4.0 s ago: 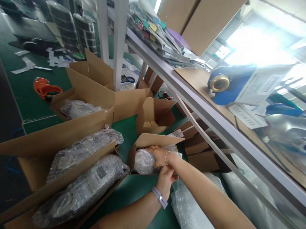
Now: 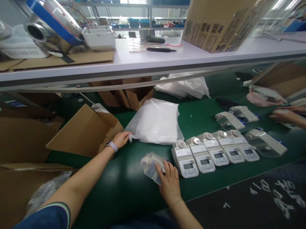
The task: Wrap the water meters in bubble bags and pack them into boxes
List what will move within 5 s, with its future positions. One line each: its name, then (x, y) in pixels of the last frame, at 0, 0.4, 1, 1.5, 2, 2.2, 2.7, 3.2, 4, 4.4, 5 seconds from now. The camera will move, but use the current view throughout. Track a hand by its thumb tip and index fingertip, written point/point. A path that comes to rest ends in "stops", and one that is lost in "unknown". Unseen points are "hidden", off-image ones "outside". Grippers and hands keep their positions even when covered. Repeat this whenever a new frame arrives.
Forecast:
white and blue water meter: (154, 168) (156, 172) (153, 218) (140, 217) (138, 224) (140, 217) (130, 211) (118, 210) (105, 193) (98, 186) (106, 180)
bubble wrap bag: (136, 129) (133, 137) (130, 152) (127, 160) (122, 187) (124, 201) (108, 203) (100, 195) (87, 212) (94, 203) (100, 202)
left hand: (130, 136)/(132, 134) (135, 152)/(132, 153) (138, 168)/(139, 169) (140, 176)/(141, 177) (155, 202)/(154, 200) (143, 207)/(145, 205) (124, 202)/(129, 202) (106, 186)/(115, 177) outside (114, 218)/(120, 212) (116, 183)/(115, 173)
right hand: (164, 181)/(156, 163) (162, 184)/(162, 163) (162, 226)/(174, 204) (146, 226)/(162, 200) (149, 218)/(161, 196) (153, 217)/(155, 203) (148, 204)/(143, 201) (143, 201)/(136, 203) (124, 189)/(126, 183) (114, 209)/(121, 193) (123, 171)/(126, 169)

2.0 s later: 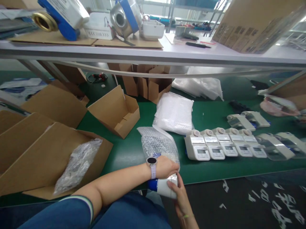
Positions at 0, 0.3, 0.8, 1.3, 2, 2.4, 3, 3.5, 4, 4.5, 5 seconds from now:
cardboard box: (116, 113) (116, 113) (116, 113) (116, 113) (116, 113) (116, 113) (116, 113) (116, 113) (114, 118) (112, 113) (83, 116)
white and blue water meter: (164, 180) (166, 175) (161, 167) (152, 165) (138, 154) (133, 148) (136, 147) (128, 126) (96, 104) (105, 110) (93, 116)
bubble wrap bag: (158, 146) (165, 151) (158, 148) (146, 146) (135, 156) (133, 157) (136, 159) (128, 132) (101, 100) (106, 108) (94, 116)
left hand: (175, 170)/(173, 169) (168, 168)/(168, 169) (155, 161)/(157, 163) (136, 150)/(142, 146) (163, 190)/(171, 195) (139, 177)/(142, 175) (139, 153)/(135, 148) (144, 141)/(135, 133) (122, 109)/(118, 108) (129, 119)/(127, 114) (111, 114)/(110, 113)
right hand: (170, 180)/(176, 170) (174, 179)/(171, 174) (171, 169)/(164, 169) (166, 167)/(158, 168) (147, 158)/(148, 155) (140, 170)/(144, 161) (146, 146)/(145, 147) (143, 127)/(146, 121) (115, 114)/(95, 110) (117, 122)/(106, 117) (112, 102)/(112, 101)

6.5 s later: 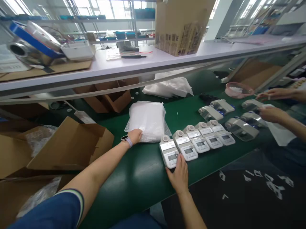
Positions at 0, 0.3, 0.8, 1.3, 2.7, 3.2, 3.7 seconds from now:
white and blue water meter: (169, 153) (167, 155) (159, 172) (164, 179) hidden hidden (128, 184)
bubble wrap bag: hidden (148, 122) (136, 132) (125, 152) (134, 166) (126, 185) (131, 194)
left hand: (142, 135)/(143, 134) (143, 133)/(137, 135) (131, 143)/(129, 144) (140, 165)/(140, 170) (158, 211)/(167, 200) outside/(145, 225) outside
right hand: (165, 165)/(179, 153) (168, 166)/(177, 153) (170, 183)/(165, 169) (164, 194)/(179, 172) unknown

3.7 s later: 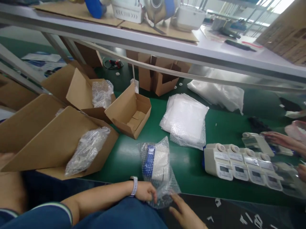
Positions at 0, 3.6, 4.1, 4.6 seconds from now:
cardboard box: (130, 111) (126, 114) (129, 124) (133, 127)
white and blue water meter: (155, 163) (123, 117) (128, 129) (136, 134)
bubble wrap bag: (159, 173) (128, 118) (130, 128) (136, 134)
left hand: (149, 199)/(157, 203) (122, 131)/(125, 129) (121, 142)/(122, 144) (128, 149)/(132, 145)
right hand: (175, 205)/(172, 196) (129, 119)/(120, 108) (135, 130)/(122, 120) (146, 131)/(140, 125)

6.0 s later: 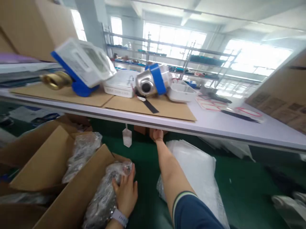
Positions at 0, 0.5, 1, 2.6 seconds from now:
cardboard box: (93, 191) (96, 201) stops
cardboard box: (157, 133) (152, 202) stops
bubble wrap bag: hidden (194, 190) (194, 190) outside
left hand: (132, 179)/(133, 164) outside/(152, 219) outside outside
right hand: (151, 126)/(153, 126) outside outside unknown

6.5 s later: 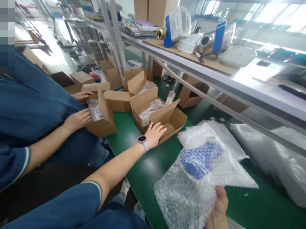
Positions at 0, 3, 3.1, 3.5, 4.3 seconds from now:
cardboard box: (168, 121) hidden (124, 131) stops
cardboard box: (192, 92) (158, 137) (166, 124) stops

